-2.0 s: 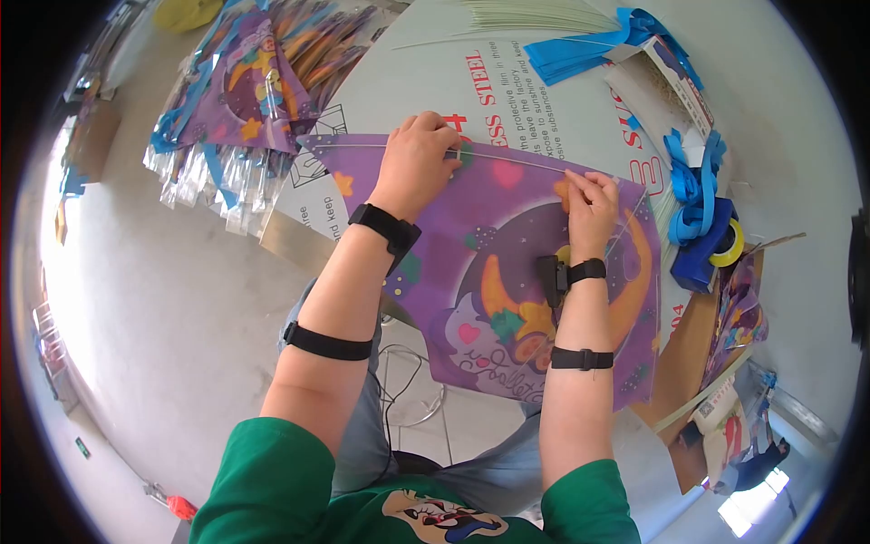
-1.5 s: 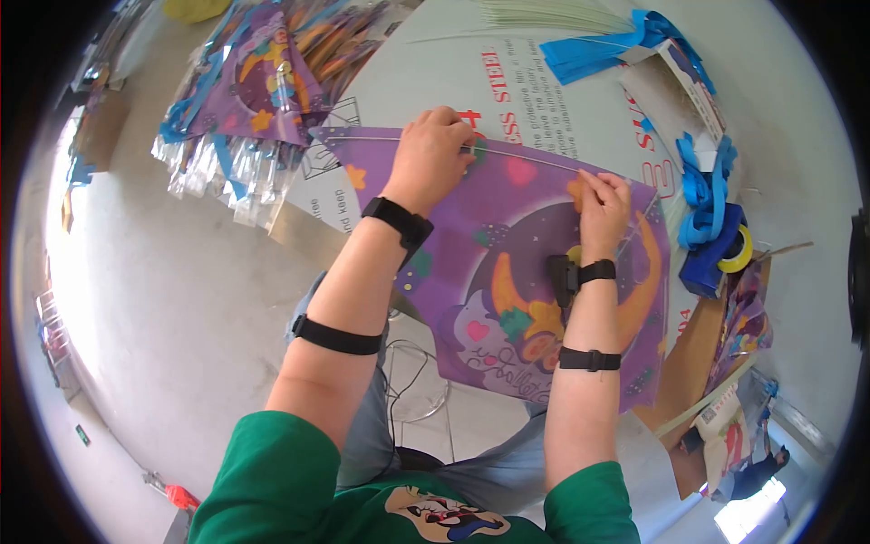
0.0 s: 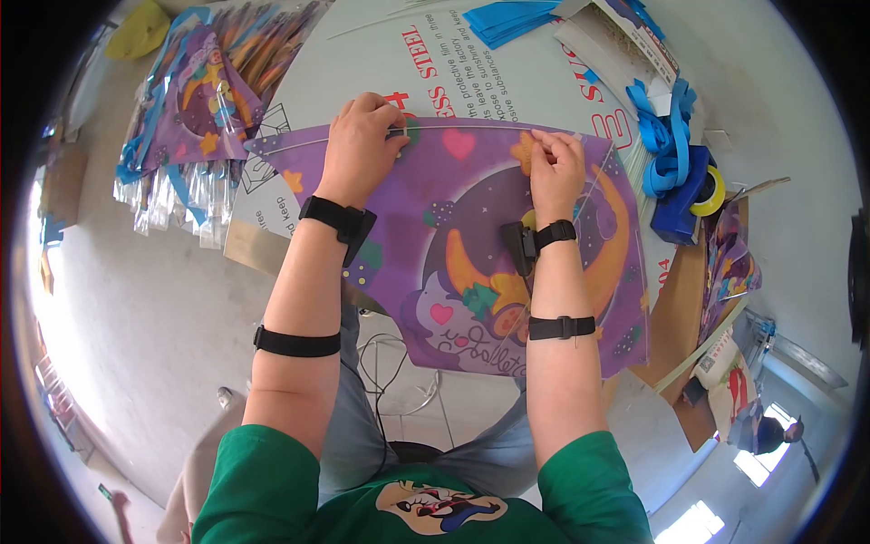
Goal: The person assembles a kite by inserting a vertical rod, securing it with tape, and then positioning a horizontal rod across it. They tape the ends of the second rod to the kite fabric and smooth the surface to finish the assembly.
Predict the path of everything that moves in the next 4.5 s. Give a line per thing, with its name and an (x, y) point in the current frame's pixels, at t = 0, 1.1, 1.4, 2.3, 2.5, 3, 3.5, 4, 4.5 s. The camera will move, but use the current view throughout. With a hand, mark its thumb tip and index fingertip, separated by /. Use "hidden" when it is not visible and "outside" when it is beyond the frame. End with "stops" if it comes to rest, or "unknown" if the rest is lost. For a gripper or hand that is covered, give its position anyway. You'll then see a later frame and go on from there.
thin pale kite rod: (416, 126) (408, 127) (407, 128) (415, 126) (413, 127) (436, 123) stops
left hand: (398, 139)/(396, 124) (397, 138)/(395, 124) (398, 140)/(397, 126) (402, 137)/(399, 121) (403, 128)/(396, 114) (388, 115)/(381, 109) (383, 110)/(377, 104) stops
right hand: (538, 145)/(535, 133) (542, 146)/(536, 134) (540, 145)/(534, 133) (544, 144)/(539, 134) (549, 146)/(548, 134) (613, 158)/(613, 157) (637, 180)/(645, 184) (647, 174)/(652, 180) (637, 171)/(644, 177)

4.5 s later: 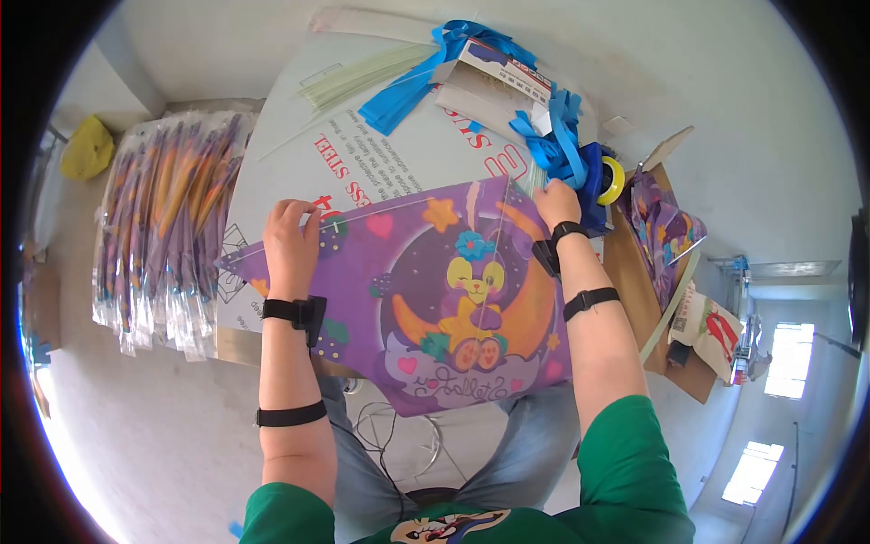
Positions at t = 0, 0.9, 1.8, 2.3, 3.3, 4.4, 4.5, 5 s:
thin pale kite rod: hidden hidden hidden hidden (565, 341) (569, 320) (575, 323) (592, 321)
strip of clear tape: hidden hidden hidden hidden hidden (600, 214) (602, 216) (615, 290)
left hand: (315, 214)/(311, 210) (314, 213)/(309, 211) (316, 214)/(311, 212) (317, 216)/(313, 212) (553, 378)/(549, 368) (560, 371)/(557, 373) (565, 373)/(563, 374) (581, 354)/(579, 358)
right hand: (537, 191)/(546, 193) (550, 167)/(554, 168) (552, 218)/(557, 225) (561, 211)/(560, 220) (542, 425)/(541, 425) (606, 213)/(603, 212) (612, 212)/(607, 211) (611, 327)/(606, 326)

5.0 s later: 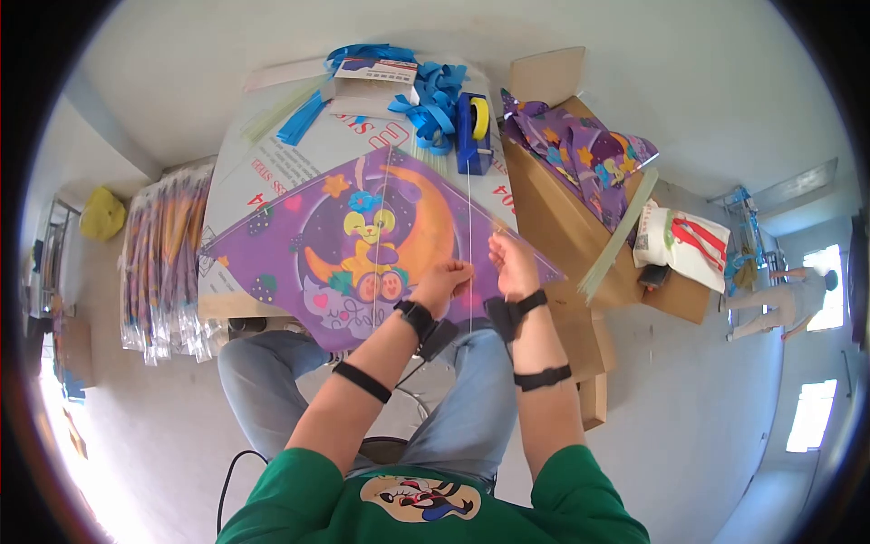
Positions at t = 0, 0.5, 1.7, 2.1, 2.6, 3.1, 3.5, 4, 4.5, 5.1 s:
thin pale kite rod: (470, 231) (488, 230) (483, 243) (457, 213) (458, 191) (446, 184) (437, 175) hidden hidden hidden
strip of clear tape: (487, 197) (496, 246) (493, 249) (494, 247) (496, 240) (495, 234) (491, 233) (493, 234) (500, 241) (512, 246)
left hand: (471, 267)/(472, 272) (488, 258)/(488, 259) (479, 274)/(478, 275) (459, 234)/(457, 237) (460, 176)/(460, 178) (453, 156)/(450, 155) (447, 142)/(447, 141) (467, 149)/(463, 158) (480, 154)/(480, 160) (490, 156)/(488, 159)
right hand: (497, 234)/(495, 236) (501, 311)/(498, 316) (501, 315)/(497, 318) (507, 315)/(501, 314) (507, 315)/(501, 313) (505, 315)/(502, 312) (502, 318)/(499, 321) (504, 319)/(502, 314) (512, 322)/(509, 325) (529, 340)/(530, 338)

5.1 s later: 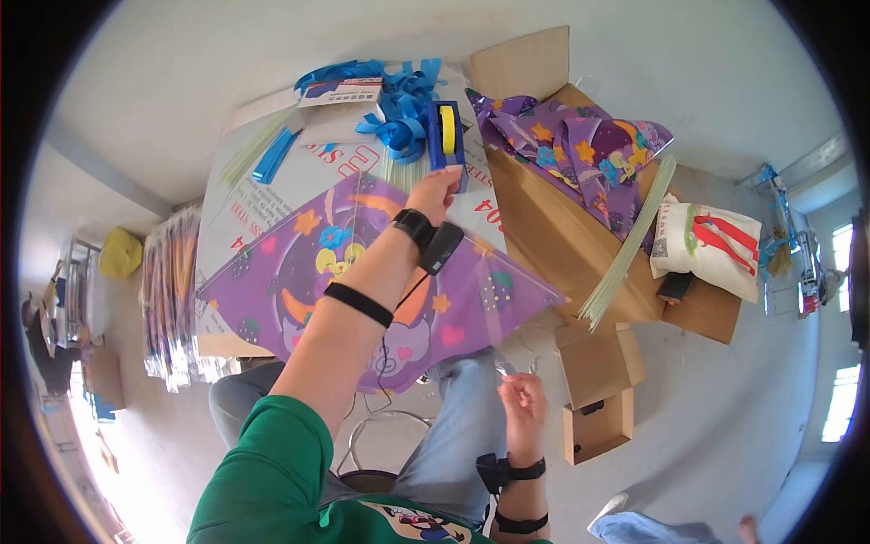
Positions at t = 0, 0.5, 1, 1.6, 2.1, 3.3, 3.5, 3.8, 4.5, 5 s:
strip of clear tape: (484, 279) (302, 367) (202, 375) (209, 271) (231, 254) (241, 254) stops
left hand: (457, 172)/(456, 174) (176, 300)/(178, 294) (138, 387)/(134, 374) (162, 316)/(162, 313) (181, 294)/(183, 294) (195, 294)/(196, 295) stops
right hand: (504, 389)/(506, 385) (457, 429)/(455, 426) (346, 380)/(347, 375) (290, 224)/(292, 215) (297, 201)/(300, 201) (301, 205)/(303, 204) (305, 205)/(307, 204) stops

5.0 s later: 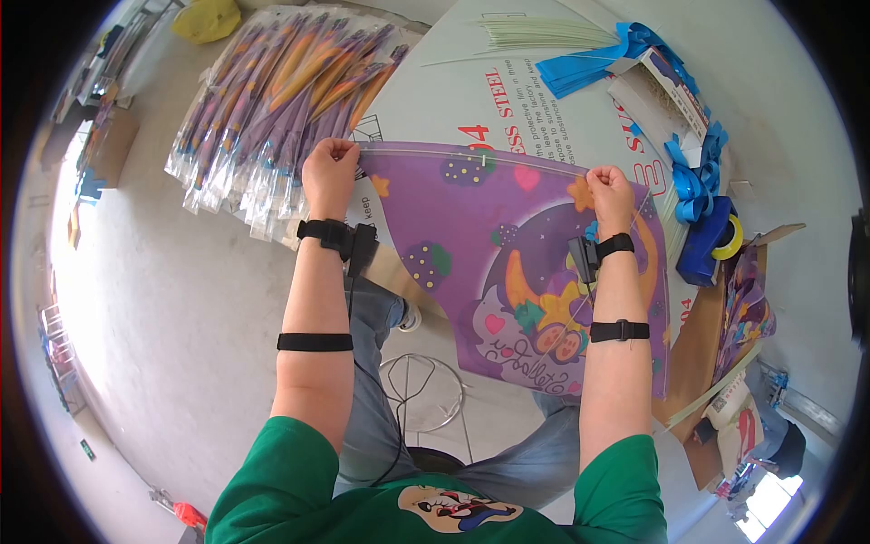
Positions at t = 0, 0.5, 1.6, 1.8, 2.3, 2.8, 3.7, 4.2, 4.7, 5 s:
left hand: (355, 148)/(349, 149) (354, 148)/(348, 148) (354, 148)/(348, 148) (354, 148)/(349, 147) (354, 149)/(343, 148) (347, 149)/(338, 146) (349, 148)/(332, 142) (349, 147)/(334, 142) (348, 144)/(347, 131) (457, 177)/(460, 148)
right hand: (589, 174)/(591, 175) (589, 174)/(591, 175) (589, 175)/(589, 175) (589, 174)/(591, 173) (588, 174)/(591, 175) (587, 173)/(591, 174) (589, 174)/(591, 175) (588, 173)/(592, 175) (595, 174)/(598, 174) (516, 190)/(533, 156)

